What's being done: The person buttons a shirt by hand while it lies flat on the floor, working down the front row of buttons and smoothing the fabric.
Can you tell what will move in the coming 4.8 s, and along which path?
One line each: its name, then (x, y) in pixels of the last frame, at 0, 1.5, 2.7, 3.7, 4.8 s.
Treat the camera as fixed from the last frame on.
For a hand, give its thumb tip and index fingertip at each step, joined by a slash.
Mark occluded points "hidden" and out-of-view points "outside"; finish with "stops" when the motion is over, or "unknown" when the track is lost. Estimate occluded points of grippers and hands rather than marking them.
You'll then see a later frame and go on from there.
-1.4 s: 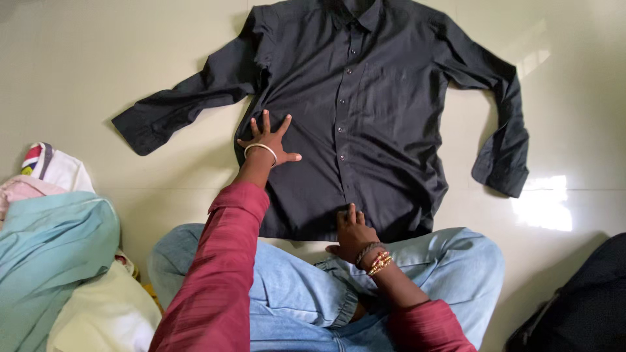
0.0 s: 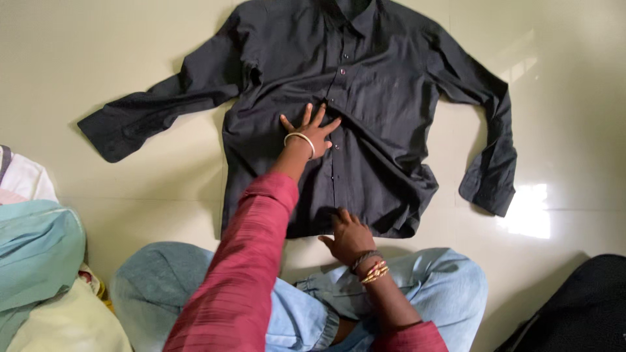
black long-sleeved button-up shirt: (331, 113) (337, 112) stops
left hand: (329, 147)/(338, 122) (333, 181)/(340, 179) (339, 180)/(338, 171) (337, 179)/(337, 173) (332, 179)/(336, 170)
right hand: (321, 241)/(334, 218) (353, 185)/(353, 180) (343, 180)/(346, 175) (343, 183)/(344, 179) (340, 183)/(341, 182)

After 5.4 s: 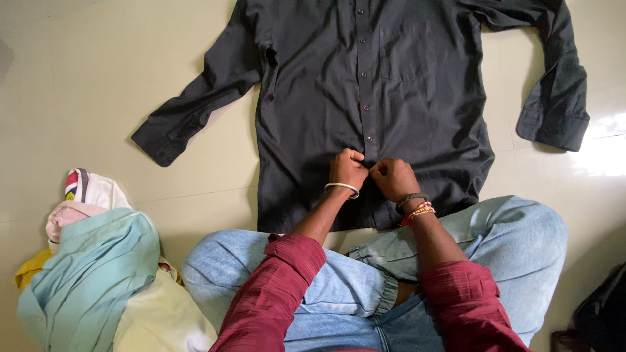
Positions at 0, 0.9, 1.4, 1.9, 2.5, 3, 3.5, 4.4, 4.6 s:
black long-sleeved button-up shirt: (365, 91) (368, 92) (365, 96) (348, 123) (330, 94) (332, 105) (333, 112) (337, 130) (341, 141)
left hand: (364, 169)/(359, 158) (372, 173)/(360, 162) (337, 174)/(303, 128) (327, 158)/(313, 140) (333, 73)/(320, 28) (349, 168)/(347, 116) (323, 223)/(334, 177) (351, 119)/(338, 75) (346, 67)/(329, 30)
right hand: (374, 171)/(375, 168) (383, 172)/(380, 174) (416, 169)/(458, 146) (402, 197)/(418, 167) (341, 236)/(348, 183) (396, 185)/(422, 146) (431, 177)/(445, 166) (344, 269)/(346, 215) (343, 277)/(349, 233)

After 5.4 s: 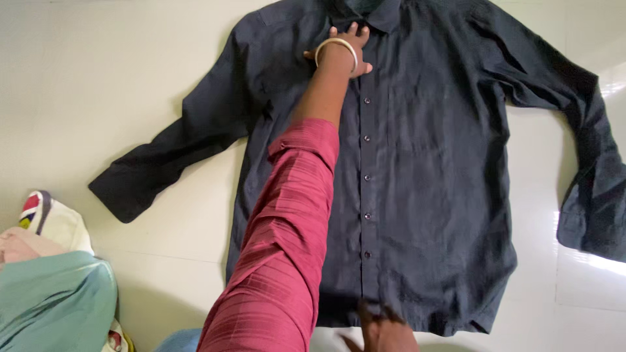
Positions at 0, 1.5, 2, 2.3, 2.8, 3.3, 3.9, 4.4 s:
black long-sleeved button-up shirt: (367, 158) (366, 183) (368, 180) (371, 179) (370, 179) (370, 178) (364, 175) (350, 181)
left hand: (370, 67)/(366, 26) (319, 254)/(309, 185) (312, 257)/(303, 182) (315, 259)/(305, 183) (312, 259)/(301, 181) (314, 257)/(304, 180) (321, 248)/(332, 191) (376, 281)/(359, 260)
right hand: (345, 318)/(364, 286) (445, 297)/(463, 294) (479, 276)/(484, 274) (507, 297)/(510, 293) (469, 319)/(489, 292) (538, 305)/(540, 301) (498, 310)/(499, 303) (474, 218)/(488, 206)

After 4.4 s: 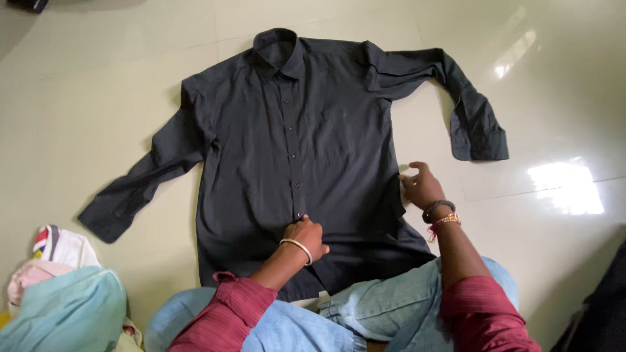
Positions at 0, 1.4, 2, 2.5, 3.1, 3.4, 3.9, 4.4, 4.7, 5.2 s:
black long-sleeved button-up shirt: (294, 168) (292, 172) (302, 177) (305, 181) (318, 180) (319, 185) (318, 195) (328, 191) (310, 204) (318, 205)
left hand: (328, 245)/(313, 232) (289, 161)/(279, 167) (323, 167)/(314, 156) (245, 176)/(214, 159) (291, 189)/(265, 164) (293, 195)/(269, 168) (297, 173)/(267, 150) (293, 150)/(262, 127) (282, 139)/(253, 117) (278, 103)/(250, 77)
right hand: (399, 178)/(410, 168) (395, 165)/(405, 156) (353, 171)/(373, 140) (353, 178)/(371, 145) (364, 181)/(376, 146) (370, 184)/(380, 153) (376, 148)/(387, 124) (353, 160)/(369, 128) (327, 141)/(342, 113) (335, 85)/(352, 60)

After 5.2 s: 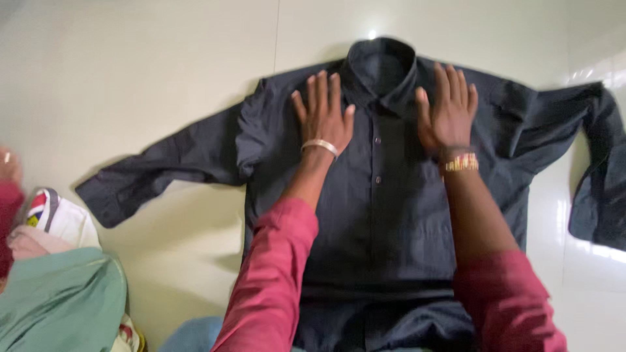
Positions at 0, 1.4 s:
left hand: (348, 105)/(322, 73) (343, 108)/(323, 61)
right hand: (422, 94)/(445, 67) (386, 102)/(426, 58)

